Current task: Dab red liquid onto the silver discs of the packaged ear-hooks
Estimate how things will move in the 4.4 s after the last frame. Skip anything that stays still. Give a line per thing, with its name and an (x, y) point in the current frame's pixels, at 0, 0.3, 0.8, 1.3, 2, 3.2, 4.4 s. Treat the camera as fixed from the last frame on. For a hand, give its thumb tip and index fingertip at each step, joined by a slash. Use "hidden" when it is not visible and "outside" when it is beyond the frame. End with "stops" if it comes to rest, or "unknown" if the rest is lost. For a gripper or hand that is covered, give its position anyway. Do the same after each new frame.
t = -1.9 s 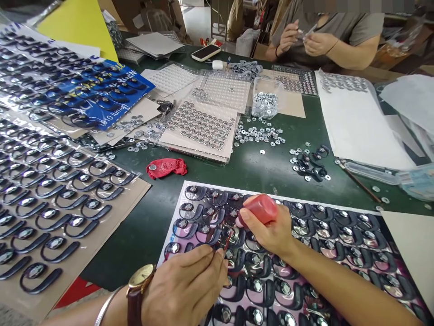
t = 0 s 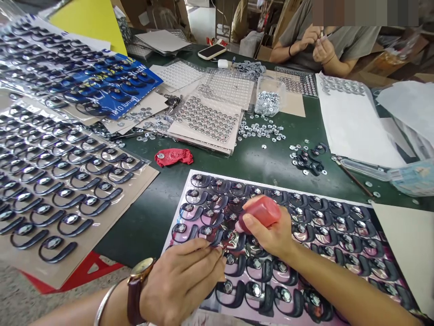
red squeeze bottle: (262, 213) (257, 215) (258, 215) (261, 211) (263, 211) (262, 214) (261, 246)
thin pointed tool: (224, 249) (225, 251) (225, 251) (225, 250) (225, 246) (219, 255) (222, 289)
left hand: (220, 279)/(226, 265) (217, 293)/(229, 273) (217, 290)/(229, 272) (217, 289)/(229, 272) (217, 274)/(229, 263) (213, 255)/(225, 253) outside/(227, 310)
right hand: (244, 218)/(245, 214) (239, 221)/(241, 216) (240, 219)/(241, 217) (244, 214)/(246, 212) (246, 211)/(247, 220) (244, 230)/(246, 224) (240, 249)/(246, 251)

